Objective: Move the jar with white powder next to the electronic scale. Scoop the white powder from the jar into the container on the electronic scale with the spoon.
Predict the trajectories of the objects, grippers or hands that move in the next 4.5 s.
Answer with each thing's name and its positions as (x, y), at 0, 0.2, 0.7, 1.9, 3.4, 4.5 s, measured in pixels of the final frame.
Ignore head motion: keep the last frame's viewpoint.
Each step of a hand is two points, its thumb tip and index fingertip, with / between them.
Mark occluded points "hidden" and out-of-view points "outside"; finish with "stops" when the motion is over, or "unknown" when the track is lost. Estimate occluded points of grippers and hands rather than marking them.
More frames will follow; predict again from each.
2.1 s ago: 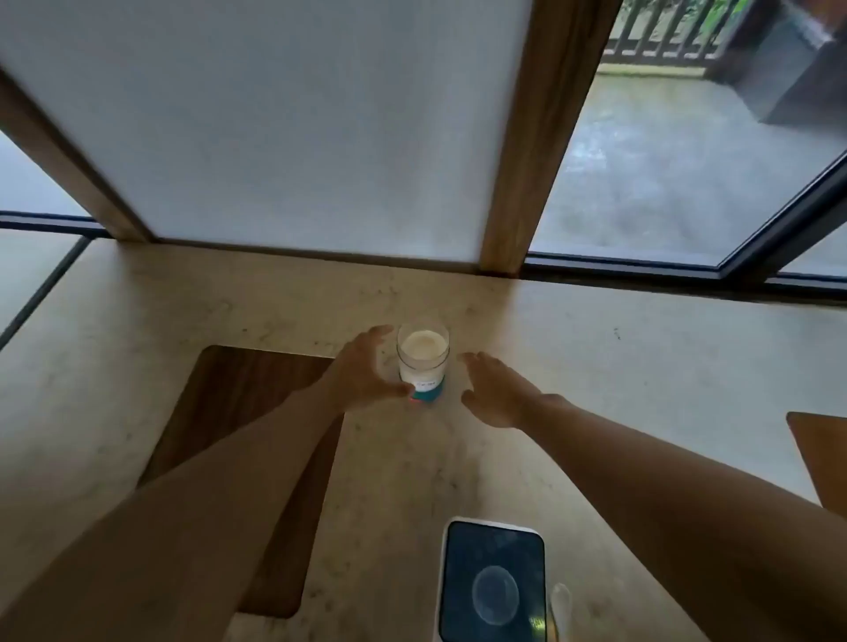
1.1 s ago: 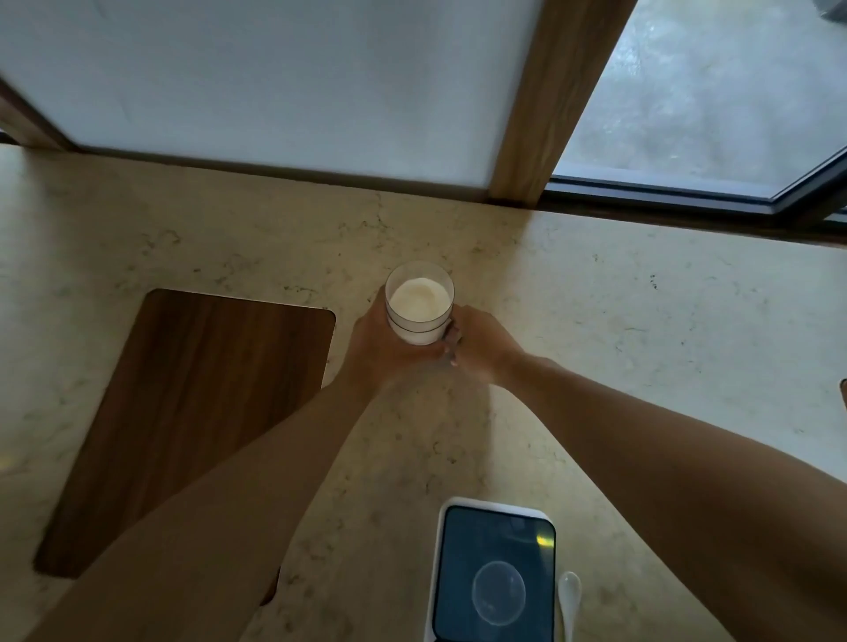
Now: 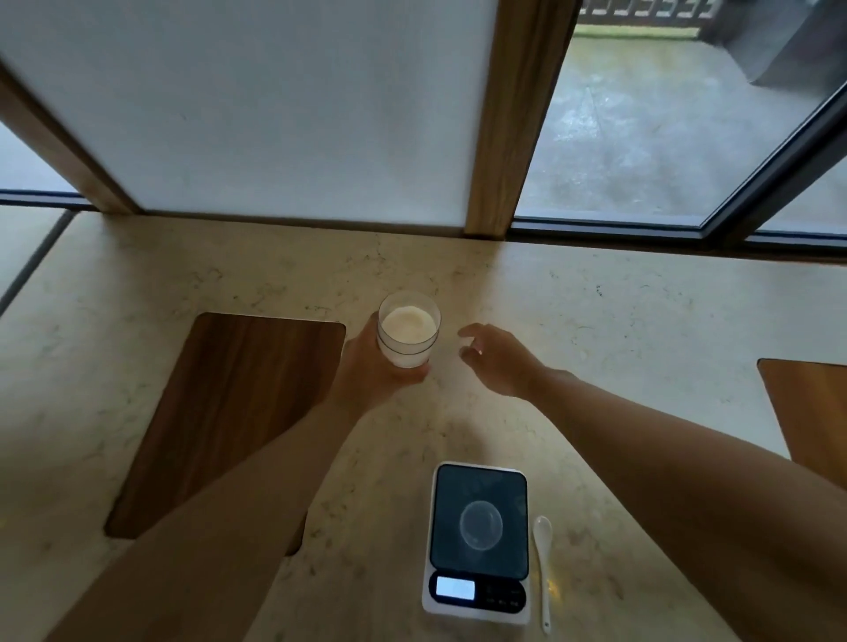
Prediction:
clear jar of white powder: (408, 331) (402, 361) (399, 448) (412, 529) (409, 535) (414, 538)
white plastic spoon: (544, 569) (544, 569) (544, 569) (544, 569) (540, 470) (450, 529)
left hand: (432, 370)/(401, 313) (428, 405)/(396, 342) (429, 497)/(396, 439) (441, 579)/(409, 502) (433, 585)/(412, 512) (426, 590)/(405, 511)
right hand: (463, 346)/(461, 333) (476, 371)/(474, 354) (522, 479)/(520, 453) (544, 603)/(565, 609) (546, 514)/(550, 528) (469, 550)/(474, 537)

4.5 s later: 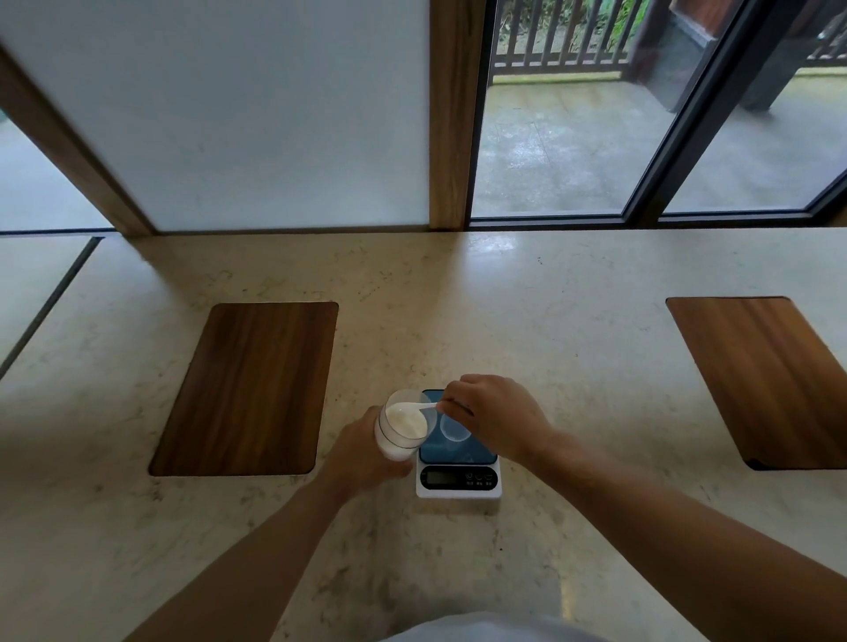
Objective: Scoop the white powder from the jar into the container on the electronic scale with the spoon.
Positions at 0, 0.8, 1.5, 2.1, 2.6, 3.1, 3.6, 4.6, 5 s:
white plastic spoon: (429, 405) (434, 415) (434, 427) (441, 419) (454, 409) (476, 416) (484, 427) stops
left hand: (416, 462)/(396, 412) (414, 465)/(398, 416) (410, 471)/(395, 421) (409, 462)/(399, 423) (411, 466)/(396, 420) (402, 469)/(383, 421) stops
right hand: (439, 399)/(444, 399) (451, 405)/(455, 419) (443, 416)/(447, 440) (458, 408)/(457, 430) (482, 397)/(479, 422) (504, 408)/(502, 434) (509, 422)/(504, 444) (500, 410)/(498, 432) (493, 412)/(496, 430)

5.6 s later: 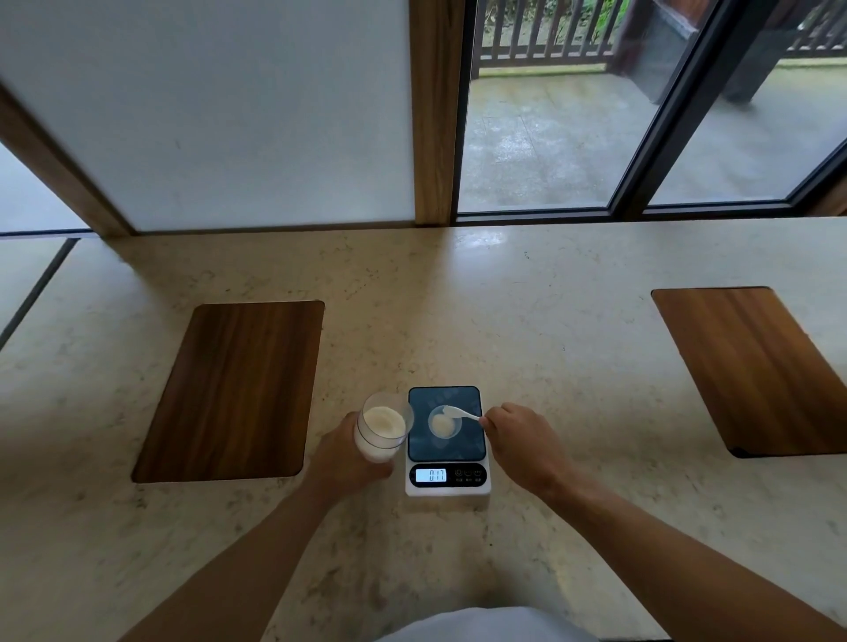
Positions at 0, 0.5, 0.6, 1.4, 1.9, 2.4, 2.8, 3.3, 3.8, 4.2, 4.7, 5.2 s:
white plastic spoon: (471, 416) (456, 391) (440, 390) (416, 408) (415, 422) (423, 421) (427, 414) (431, 409) (459, 403) (470, 416) stops
left hand: (396, 467)/(376, 418) (396, 463)/(378, 417) (396, 463)/(382, 418) (395, 465)/(379, 412) (395, 469)/(381, 417) (399, 457)/(390, 415) (405, 458)/(395, 420) (401, 460)/(391, 427) (389, 463)/(371, 417) stops
right hand: (481, 420)/(486, 427) (485, 392)/(474, 413) (472, 390)/(461, 409) (431, 400)/(435, 410) (427, 409)/(436, 437) (436, 411)/(430, 431) (445, 405)/(440, 421) (456, 397)/(451, 419) (487, 395)/(482, 417) (493, 408)/(489, 429) (489, 410)/(483, 428) (483, 402)/(485, 422)

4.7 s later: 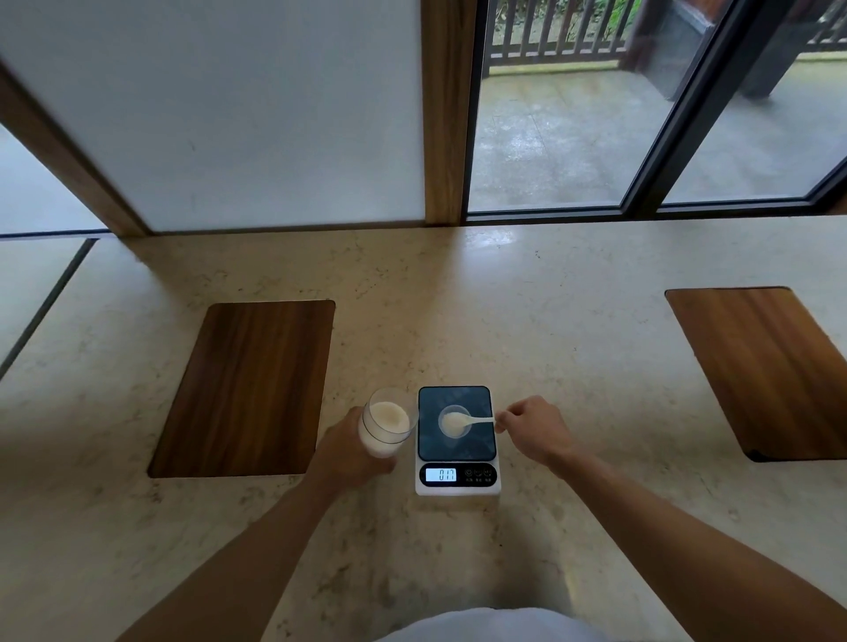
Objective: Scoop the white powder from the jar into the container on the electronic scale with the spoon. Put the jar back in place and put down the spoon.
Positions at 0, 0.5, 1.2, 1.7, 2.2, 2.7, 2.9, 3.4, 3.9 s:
clear jar of white powder: (386, 424) (388, 425) (390, 425) (391, 416) (393, 396) (395, 360) (394, 340) (392, 295) (395, 286)
white plastic spoon: (480, 420) (481, 414) (486, 409) (473, 376) (454, 362) (451, 338) (451, 325) (452, 311) (456, 311)
left hand: (400, 460)/(379, 412) (400, 462)/(380, 416) (400, 463)/(380, 414) (406, 453)/(386, 407) (411, 433)/(391, 391) (413, 392)/(390, 351) (414, 365)/(389, 330) (414, 317)/(386, 289) (416, 307)/(386, 280)
right hand: (499, 410)/(494, 428) (493, 402)/(496, 422) (502, 407)/(508, 418) (501, 393)/(486, 406) (474, 380)/(455, 389) (467, 358)/(450, 357) (459, 345)/(447, 344) (456, 329)/(447, 329) (460, 327)/(452, 330)

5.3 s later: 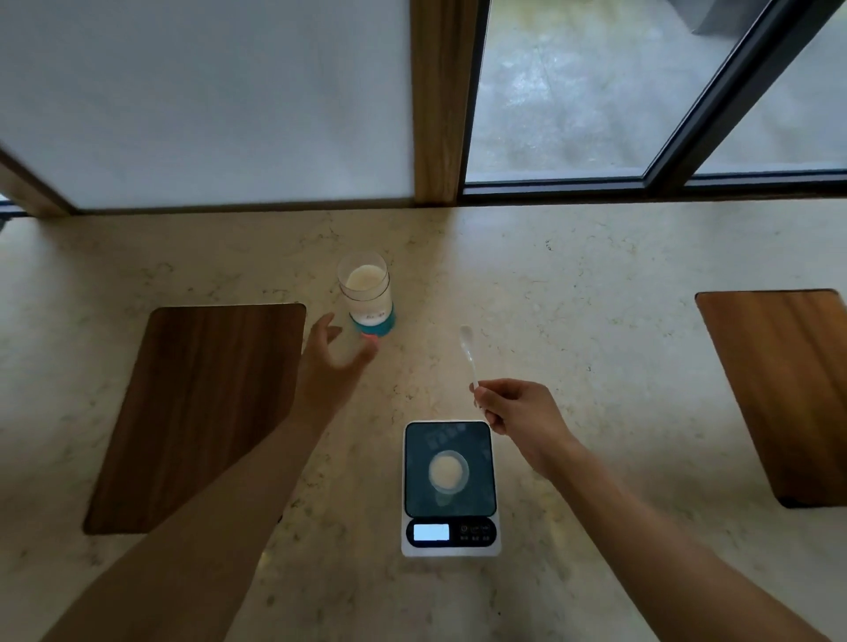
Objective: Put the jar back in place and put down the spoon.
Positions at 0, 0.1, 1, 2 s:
white plastic spoon: (471, 364) (482, 376) (527, 515) (523, 514)
left hand: (375, 338)/(334, 313) (372, 353)/(335, 330) (399, 494)/(363, 447) (398, 510)/(367, 462)
right hand: (476, 385)/(471, 387) (487, 401)/(482, 402) (531, 544)/(528, 554) (523, 541)/(522, 550)

